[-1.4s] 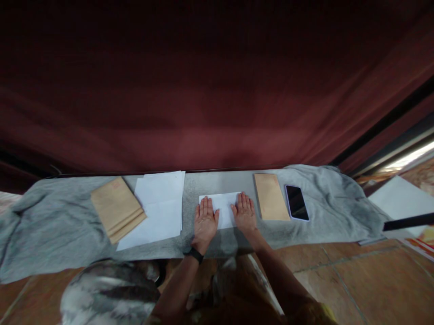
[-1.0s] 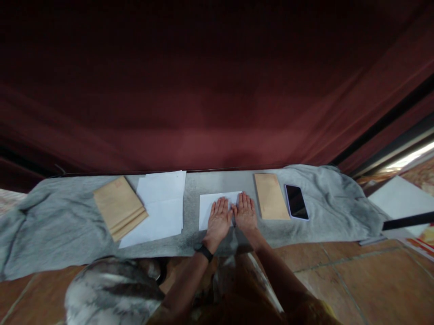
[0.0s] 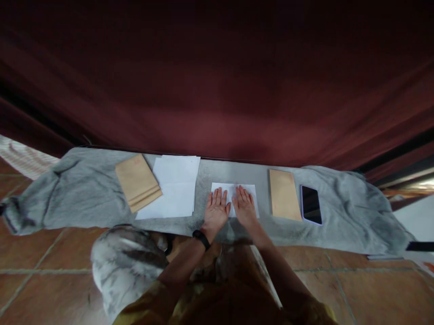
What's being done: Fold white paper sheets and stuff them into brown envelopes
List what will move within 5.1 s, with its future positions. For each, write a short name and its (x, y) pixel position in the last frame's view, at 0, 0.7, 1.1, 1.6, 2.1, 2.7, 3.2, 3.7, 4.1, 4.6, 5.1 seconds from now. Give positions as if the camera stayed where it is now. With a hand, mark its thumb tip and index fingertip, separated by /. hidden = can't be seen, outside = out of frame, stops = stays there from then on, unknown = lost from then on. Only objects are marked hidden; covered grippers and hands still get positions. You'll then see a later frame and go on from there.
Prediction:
folded white paper sheet: (234, 200) (234, 200) (234, 200) (234, 200) (240, 193) (237, 202) (233, 203) stops
left hand: (229, 205)/(226, 192) (229, 206)/(227, 193) (225, 206)/(218, 193) (218, 201)/(214, 195) (234, 199)/(234, 195) (220, 211)/(216, 195) (226, 213)/(225, 199) (222, 212)/(216, 199) (221, 212)/(215, 198) (240, 202)/(238, 191) (227, 198)/(225, 186)
right hand: (236, 200)/(238, 189) (245, 211)/(251, 198) (249, 217)/(256, 203) (250, 218)/(256, 205) (242, 210)/(245, 194) (248, 214)/(244, 217) (246, 213)/(241, 205) (244, 212)/(248, 200) (232, 200)/(233, 189) (242, 203)/(240, 190) (239, 199)/(240, 188)

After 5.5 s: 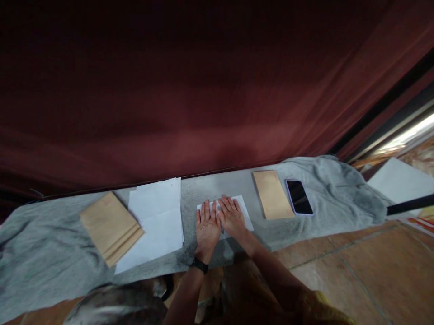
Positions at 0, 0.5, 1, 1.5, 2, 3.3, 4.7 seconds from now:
left hand: (217, 216)/(215, 203) (218, 215)/(210, 203) (211, 229)/(202, 216) (236, 255)/(234, 237) (236, 259)/(232, 239) (234, 216)/(228, 201) (216, 223)/(208, 209)
right hand: (220, 212)/(218, 201) (233, 213)/(237, 200) (235, 213)/(239, 200) (236, 217)/(235, 204) (233, 244)/(231, 225) (243, 243)/(243, 224) (236, 213)/(241, 199)

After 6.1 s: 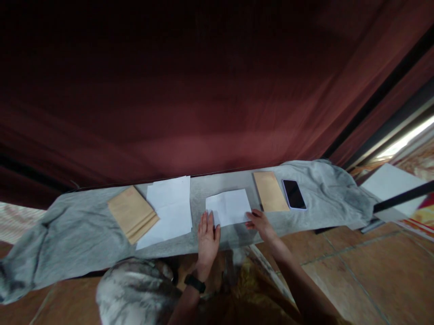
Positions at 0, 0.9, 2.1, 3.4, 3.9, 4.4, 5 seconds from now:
folded white paper sheet: (228, 208) (218, 204) (226, 213) (226, 214) (226, 214) (227, 213) (228, 197)
left hand: (217, 227)/(212, 214) (213, 213)/(214, 213) (209, 225)/(205, 216) (223, 211)/(223, 201) (213, 215)/(206, 206) (210, 216)/(207, 212) (207, 207)/(211, 203)
right hand: (245, 214)/(247, 216) (244, 213)/(248, 205) (251, 215)/(248, 208) (225, 208)/(224, 200) (235, 207)/(238, 196) (237, 207)/(241, 196) (237, 203)/(230, 196)

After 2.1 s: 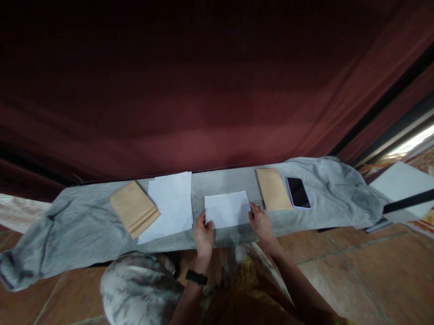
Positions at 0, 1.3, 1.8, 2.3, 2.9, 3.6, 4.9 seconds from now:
folded white paper sheet: (227, 209) (227, 210) (227, 210) (228, 210) (230, 194) (230, 209) (230, 210)
left hand: (210, 222)/(206, 212) (224, 208)/(225, 198) (214, 211)/(207, 202) (212, 212)/(208, 209) (208, 204)/(212, 200) (212, 218)/(207, 205) (225, 208)/(217, 198)
right hand: (253, 213)/(250, 205) (227, 205)/(226, 197) (236, 204)/(240, 193) (239, 204)/(243, 193) (239, 201)/(232, 193) (244, 224)/(238, 230) (236, 204)/(237, 193)

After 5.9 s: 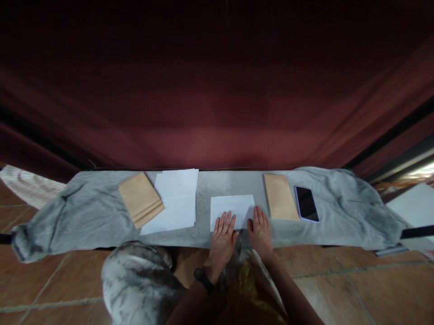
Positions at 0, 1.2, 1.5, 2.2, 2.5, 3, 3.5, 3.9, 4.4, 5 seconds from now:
folded white paper sheet: (234, 213) (236, 205) (239, 196) (229, 222) (227, 212) stops
left hand: (233, 231)/(234, 217) (239, 242)/(239, 225) (227, 244)/(227, 227) (209, 235)/(218, 228) (214, 223)/(211, 216) (214, 221)/(209, 210) (230, 231)/(232, 215) (227, 232)/(225, 215) (230, 227)/(224, 214) (244, 214)/(238, 202)
right hand: (252, 221)/(255, 207) (257, 207)/(257, 210) (256, 209)/(252, 205) (254, 233)/(244, 224) (245, 218)/(243, 216) (244, 215)/(244, 208) (231, 221)/(228, 212) (234, 229)/(234, 214) (240, 229)/(242, 213) (242, 229)/(241, 214)

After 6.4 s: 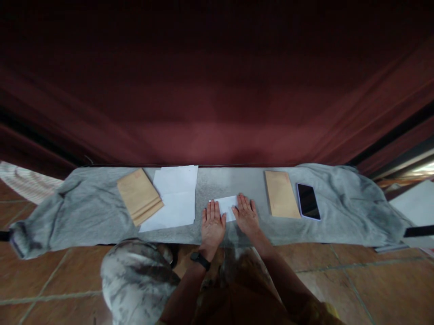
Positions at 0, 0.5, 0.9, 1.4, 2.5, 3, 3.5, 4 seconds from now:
left hand: (223, 215)/(217, 203) (224, 214)/(219, 202) (237, 211)/(235, 200) (226, 213)/(219, 201) (228, 213)/(220, 201) (228, 214)/(220, 201) (229, 214)/(220, 200) (224, 215)/(214, 203)
right hand: (235, 209)/(238, 197) (236, 210)/(239, 198) (240, 211)/(238, 199) (238, 210)/(238, 200) (243, 221)/(241, 210) (239, 205)/(239, 195) (237, 212)/(235, 200) (240, 210)/(242, 199)

